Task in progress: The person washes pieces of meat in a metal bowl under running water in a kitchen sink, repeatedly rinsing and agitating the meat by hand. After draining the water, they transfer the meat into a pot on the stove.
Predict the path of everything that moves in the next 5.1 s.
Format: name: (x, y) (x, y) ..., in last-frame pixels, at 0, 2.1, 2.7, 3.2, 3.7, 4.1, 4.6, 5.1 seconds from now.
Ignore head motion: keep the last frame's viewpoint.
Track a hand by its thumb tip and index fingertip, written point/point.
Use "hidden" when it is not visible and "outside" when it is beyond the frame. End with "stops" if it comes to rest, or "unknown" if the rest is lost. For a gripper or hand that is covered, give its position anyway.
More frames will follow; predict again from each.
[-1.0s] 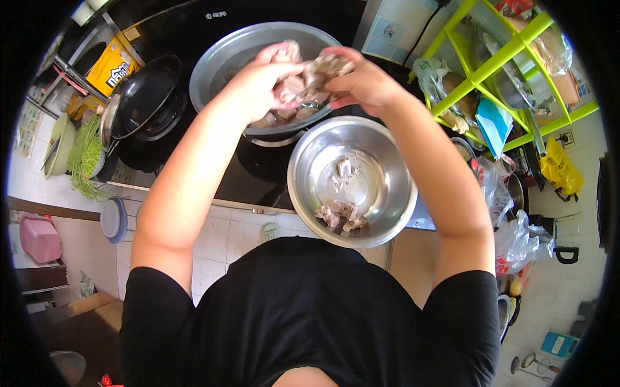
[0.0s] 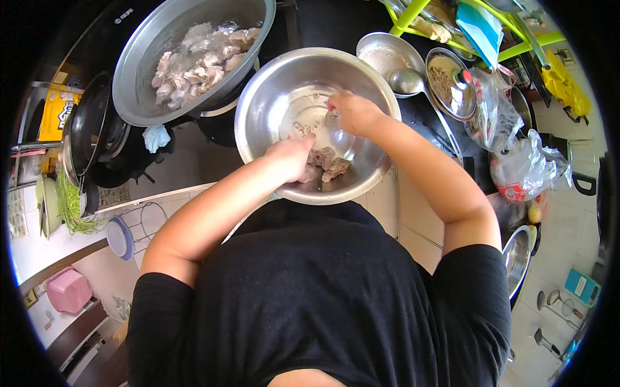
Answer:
stainless steel bowl: (318, 126) (318, 126) (318, 126) (326, 130) (273, 111) (301, 188) (358, 229) (357, 144)
chrome faucet handle: hidden hidden hidden hidden hidden (439, 274) (439, 274) (432, 223)
left hand: (307, 179)/(310, 144) (252, 135)/(255, 131) (237, 146)/(234, 139) (266, 160)/(275, 160) (205, 133)/(216, 130) (243, 159)/(253, 165) (323, 190)/(325, 197) (319, 128)/(322, 133)
right hand: (342, 118)/(332, 110) (312, 118)/(308, 115) (284, 34)/(291, 27) (388, 177)/(391, 180) (316, 180)/(314, 174) (301, 257)/(305, 247) (345, 304)/(346, 297) (418, 234)/(432, 241)

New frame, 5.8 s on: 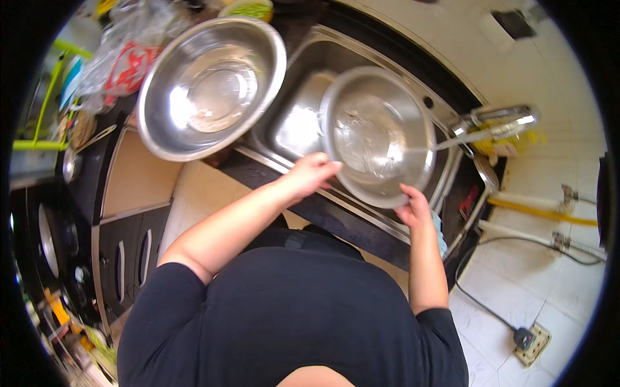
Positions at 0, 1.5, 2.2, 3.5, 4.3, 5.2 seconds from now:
stainless steel bowl: (377, 137) (379, 145) (393, 147) (370, 198) (371, 191) (373, 177)
steel wool scrubber: (392, 134) (392, 134) (392, 134) (428, 146) (432, 174) (414, 158)
left hand: (339, 164)/(339, 167) (309, 135)/(315, 132) (321, 127)/(323, 127) (388, 144)/(402, 143) (393, 160)/(405, 161) (387, 135)/(394, 130)
right hand: (405, 183)/(396, 179) (412, 186)/(410, 184) (428, 186)/(439, 159) (410, 229)/(418, 216) (412, 221)/(416, 205) (411, 201)/(412, 184)

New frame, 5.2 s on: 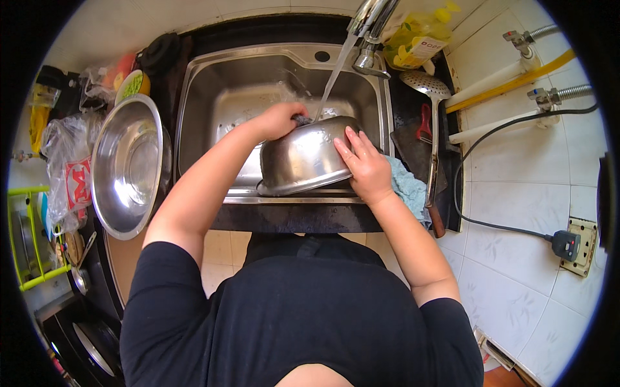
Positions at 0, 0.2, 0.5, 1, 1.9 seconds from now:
stainless steel bowl: (308, 157) (307, 155) (307, 154) (308, 156) (295, 124)
steel wool scrubber: (301, 118) (281, 84) (288, 87) (279, 76) (206, 92)
left hand: (295, 111)/(300, 102) (283, 102)/(287, 90) (290, 108)/(293, 98) (279, 91)/(279, 81) (217, 119)/(202, 98)
right hand: (351, 159)/(338, 142) (351, 156)/(337, 139) (350, 154)/(337, 137) (354, 158)/(341, 141) (346, 138)/(347, 125)

